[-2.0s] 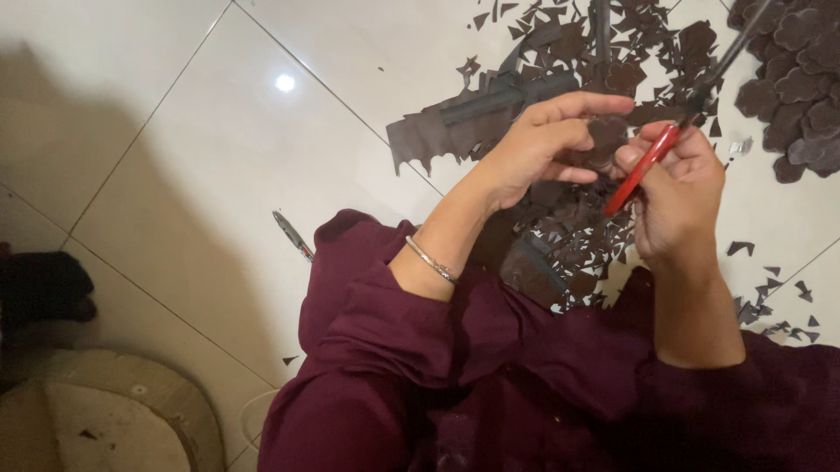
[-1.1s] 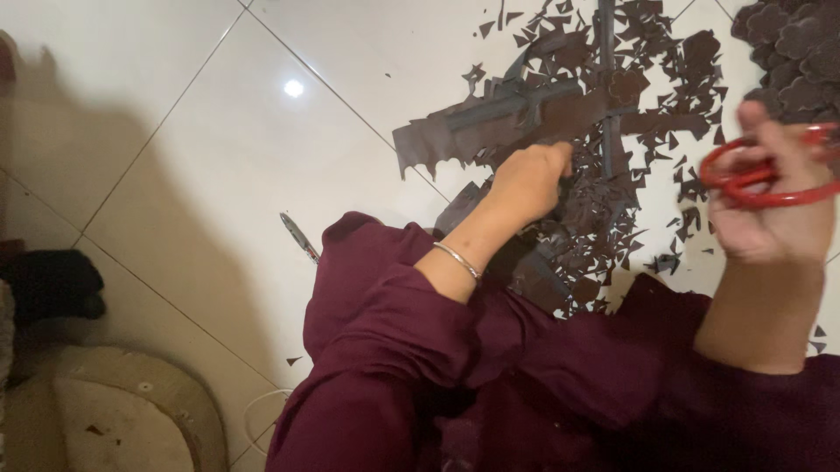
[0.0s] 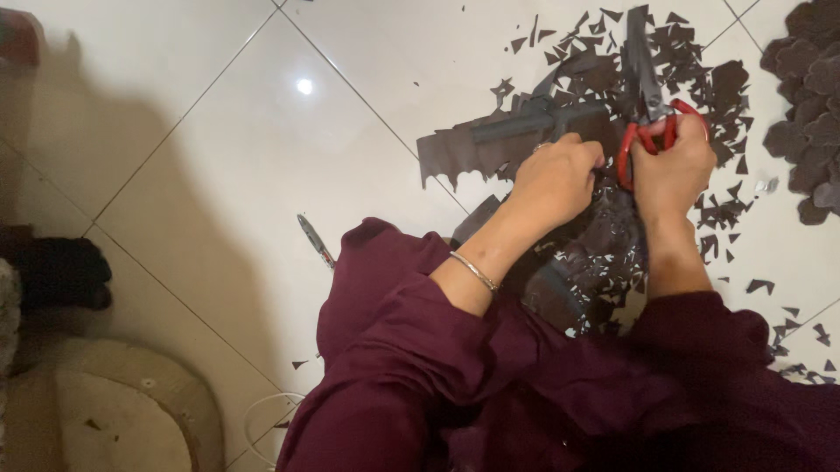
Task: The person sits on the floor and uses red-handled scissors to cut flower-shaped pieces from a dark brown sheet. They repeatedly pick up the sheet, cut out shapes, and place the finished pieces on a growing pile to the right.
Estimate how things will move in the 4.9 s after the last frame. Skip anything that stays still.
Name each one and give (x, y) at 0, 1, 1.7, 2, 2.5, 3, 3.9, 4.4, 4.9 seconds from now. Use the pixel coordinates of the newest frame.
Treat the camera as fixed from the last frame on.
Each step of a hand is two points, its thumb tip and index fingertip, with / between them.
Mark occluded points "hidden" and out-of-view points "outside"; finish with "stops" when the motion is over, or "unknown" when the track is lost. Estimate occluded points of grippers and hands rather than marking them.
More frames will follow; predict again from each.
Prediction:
red-handled scissors: (654, 113) (749, 171) (625, 181) (625, 179) (631, 182) (634, 184) (636, 181) stops
dark brown flower piece: hidden (660, 163) (603, 92) (612, 103) (623, 103) (623, 103) (621, 112) (622, 115) (617, 108)
left hand: (587, 172)/(595, 165) (644, 178)/(644, 172) (610, 109)/(606, 99) (619, 117)/(608, 112) (632, 119)/(619, 115) (630, 120)/(621, 109) (629, 116)/(618, 113) (632, 116)/(620, 114) (623, 111)/(613, 109)
right hand: (639, 139)/(659, 135) (671, 183)/(697, 183) (612, 205)/(590, 193) (622, 209)/(583, 191) (644, 219)/(587, 199) (661, 228)/(593, 206) (671, 217)/(590, 213) (665, 226)/(596, 214) (672, 231)/(609, 218)

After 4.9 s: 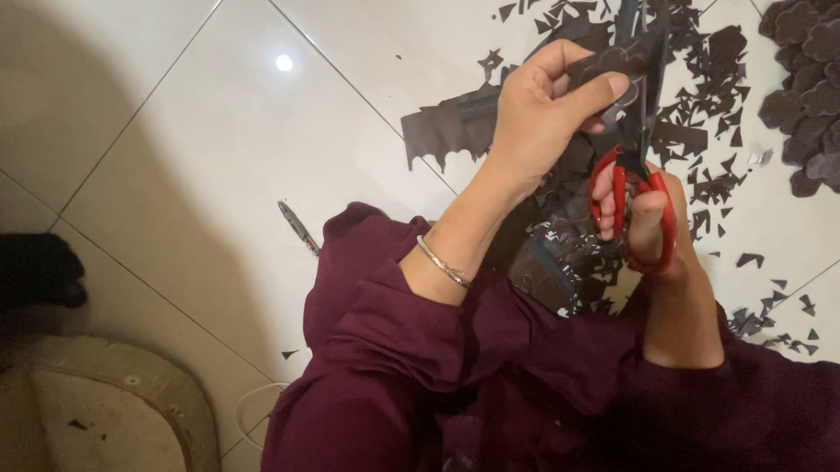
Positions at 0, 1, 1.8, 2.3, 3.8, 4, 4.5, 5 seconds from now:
dark brown flower piece: (610, 77) (605, 77) (605, 95) (609, 91) (609, 82) (608, 87) (588, 93) (598, 93)
left hand: (617, 80)/(607, 78) (617, 86)/(614, 77) (621, 114)/(615, 111) (624, 106)/(613, 97) (622, 103)/(616, 83) (624, 104)/(618, 84) (597, 111)/(609, 69) (600, 114)/(602, 86)
right hand: (666, 207)/(601, 195) (664, 218)/(610, 203) (667, 223)/(601, 195) (660, 220)/(596, 190) (669, 213)/(601, 207) (658, 199)/(602, 209) (637, 189)/(595, 170) (641, 205)/(592, 174)

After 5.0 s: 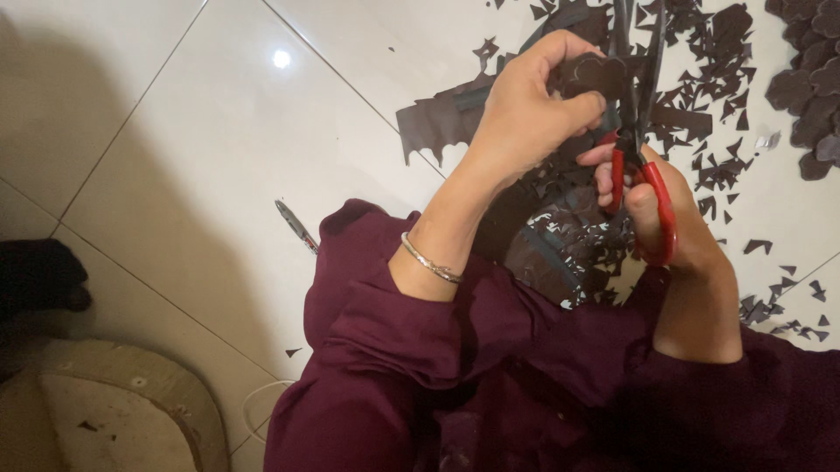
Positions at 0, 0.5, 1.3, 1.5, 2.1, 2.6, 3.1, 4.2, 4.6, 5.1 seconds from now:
red-handled scissors: (631, 142) (626, 143) (629, 146) (630, 146) (636, 147) (640, 150) (661, 132) (634, 146) stops
dark brown flower piece: (595, 77) (610, 67) (615, 68) (614, 69) (615, 68) (603, 65) (605, 66) (605, 75) (616, 81) (619, 78)
left hand: (598, 99)/(599, 70) (615, 83)/(598, 88) (627, 81)/(616, 82) (627, 82)/(619, 81) (627, 80)/(623, 76) (612, 82)/(609, 73) (607, 82)/(609, 76) (617, 73)/(608, 82) (628, 81)/(610, 92) (630, 76)/(618, 85)
right hand: (640, 191)/(591, 161) (641, 194)/(586, 160) (660, 201)/(585, 174) (658, 201)/(586, 175) (662, 200)/(595, 179) (685, 205)/(612, 192) (681, 177)/(615, 177) (640, 181)/(591, 169) (651, 187)/(588, 174) (674, 190)/(595, 181)

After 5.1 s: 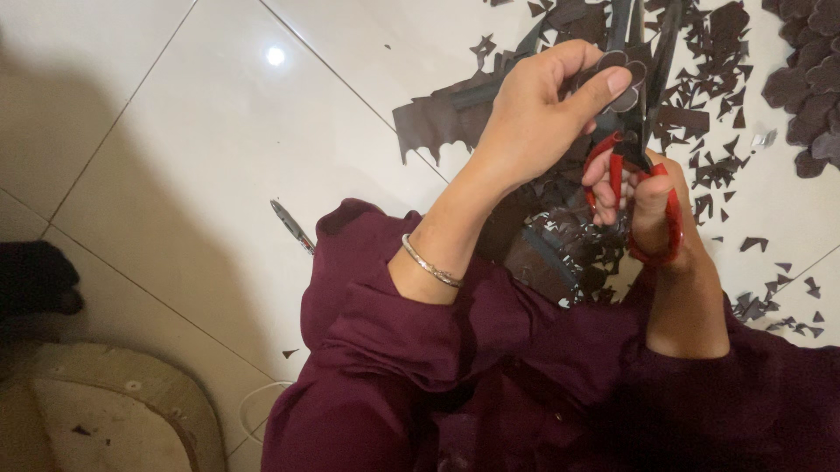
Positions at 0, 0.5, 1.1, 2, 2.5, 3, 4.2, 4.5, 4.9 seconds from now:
red-handled scissors: (634, 148) (633, 159) (636, 158) (629, 156) (629, 156) (629, 156) (629, 156) (678, 129) (708, 122)
dark brown flower piece: (614, 79) (597, 91) (594, 82) (599, 96) (598, 95) (598, 92) (595, 100) (626, 94) (646, 120)
left hand: (625, 76)/(613, 86) (608, 90)/(598, 94) (610, 80)/(605, 81) (614, 104)/(599, 109) (615, 100)/(598, 108) (615, 98)/(604, 105) (613, 100)/(604, 107) (628, 89)/(632, 90) (636, 115)/(645, 135)
right hand: (670, 190)/(591, 182) (676, 197)/(606, 203) (669, 192)/(613, 206) (657, 210)/(583, 184) (679, 203)/(587, 191) (675, 196)/(598, 200) (683, 191)/(608, 212) (659, 148)/(617, 156) (645, 142)/(638, 158)

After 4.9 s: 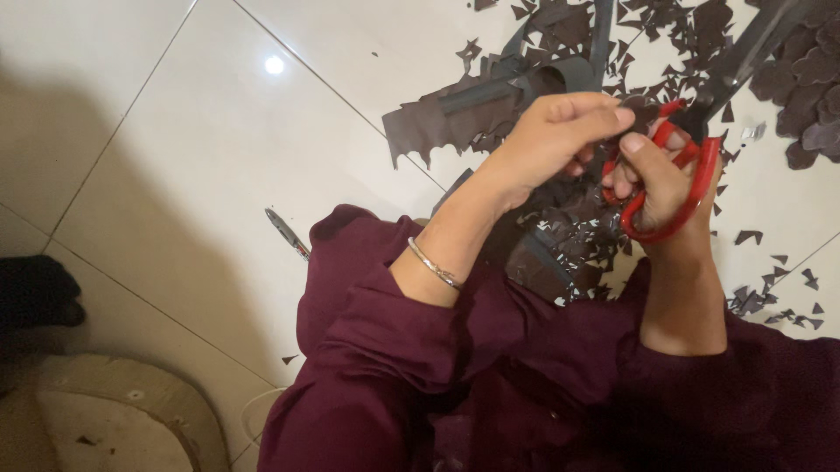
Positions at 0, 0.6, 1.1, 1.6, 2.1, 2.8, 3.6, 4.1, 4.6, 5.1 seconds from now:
red-handled scissors: (696, 115) (709, 111) (643, 120) (602, 135) (609, 138) (609, 140) (609, 143) (610, 146) (610, 155) (632, 138)
dark brown flower piece: (634, 115) (610, 129) (593, 65) (595, 58) (597, 75) (595, 77) (587, 81) (580, 76) (573, 82) (566, 86)
left hand: (623, 110)/(633, 130) (597, 124)/(616, 94) (585, 79)/(587, 44) (591, 76)/(586, 50) (594, 94)/(597, 54) (610, 81)/(604, 74) (602, 83)/(597, 78) (595, 86)/(590, 75) (587, 97)/(582, 83) (577, 104)/(574, 87)
right hand: (634, 137)/(628, 153) (643, 129)/(633, 148) (661, 143)/(583, 136) (602, 165)/(554, 156) (624, 166)/(555, 172) (637, 171)/(562, 177) (653, 175)/(562, 179) (653, 178)/(577, 190) (657, 183)/(592, 203) (656, 159)/(600, 187)

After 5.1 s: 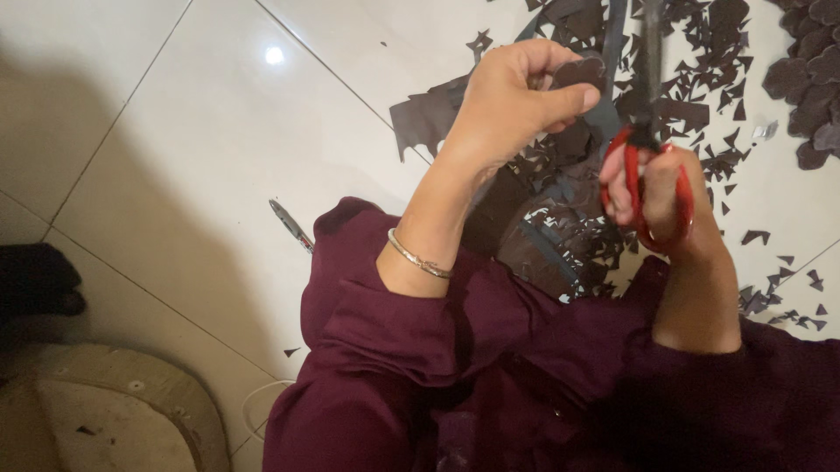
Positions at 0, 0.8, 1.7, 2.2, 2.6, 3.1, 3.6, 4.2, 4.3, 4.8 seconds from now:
red-handled scissors: (644, 134) outside (809, 150) (800, 149) (790, 148) (740, 93) (748, 93) (648, 101) (640, 108) (620, 122)
dark brown flower piece: (579, 79) (833, 136) hidden hidden hidden hidden hidden hidden hidden hidden
dark brown sheet with gray edging: hidden (589, 92) (633, 49) (651, 50) stops
dark brown flower piece: hidden hidden hidden hidden hidden (627, 107) (644, 90) (586, 59) (585, 56) (585, 52)
left hand: (590, 98)/(587, 80) (550, 126)/(553, 99) (564, 69)/(538, 78) (571, 92)/(564, 55) (558, 138)/(573, 119) (608, 100)/(612, 88) (623, 97)/(619, 85) (602, 63)/(613, 43) (603, 61)/(612, 37) (602, 56)/(598, 34)
right hand: (670, 155)/(609, 183) outside (780, 103)/(786, 99) (773, 106)/(779, 96) (754, 108)/(758, 96) (667, 111)/(676, 104) (665, 111)/(681, 99) (651, 129)/(598, 124) (648, 131)/(591, 126) (619, 152)/(576, 135)

